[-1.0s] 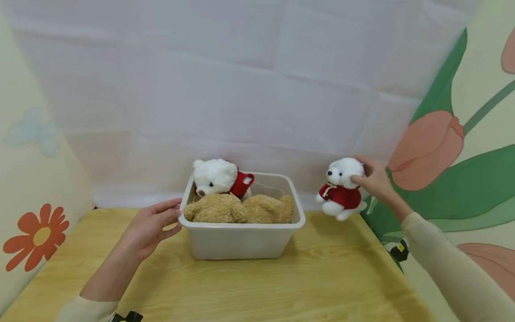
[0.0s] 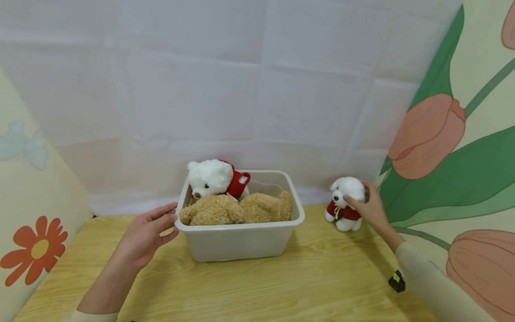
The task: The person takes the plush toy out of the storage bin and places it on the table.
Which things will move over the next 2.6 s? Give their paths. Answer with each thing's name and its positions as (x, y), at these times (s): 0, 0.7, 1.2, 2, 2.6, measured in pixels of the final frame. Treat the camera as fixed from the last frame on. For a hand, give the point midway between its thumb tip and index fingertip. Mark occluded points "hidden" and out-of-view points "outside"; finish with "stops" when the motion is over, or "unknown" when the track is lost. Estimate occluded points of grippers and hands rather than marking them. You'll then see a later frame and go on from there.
white plush dog in red top: (345, 203) (352, 202) (358, 203) (352, 207) (352, 207)
right hand: (345, 188) (354, 186) (362, 188) (348, 165) (285, 156)

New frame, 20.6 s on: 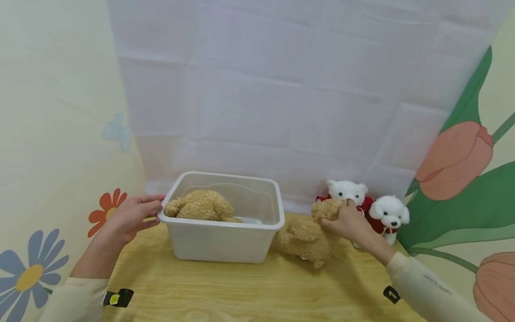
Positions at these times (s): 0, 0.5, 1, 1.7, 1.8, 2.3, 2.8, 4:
tan teddy bear: (311, 233) (322, 221) (316, 206) (305, 204) (305, 203) (306, 204) (306, 204) (301, 211)
right hand: (322, 211) (329, 190) (319, 184) (308, 189) (305, 188) (308, 183) (311, 178) (280, 174)

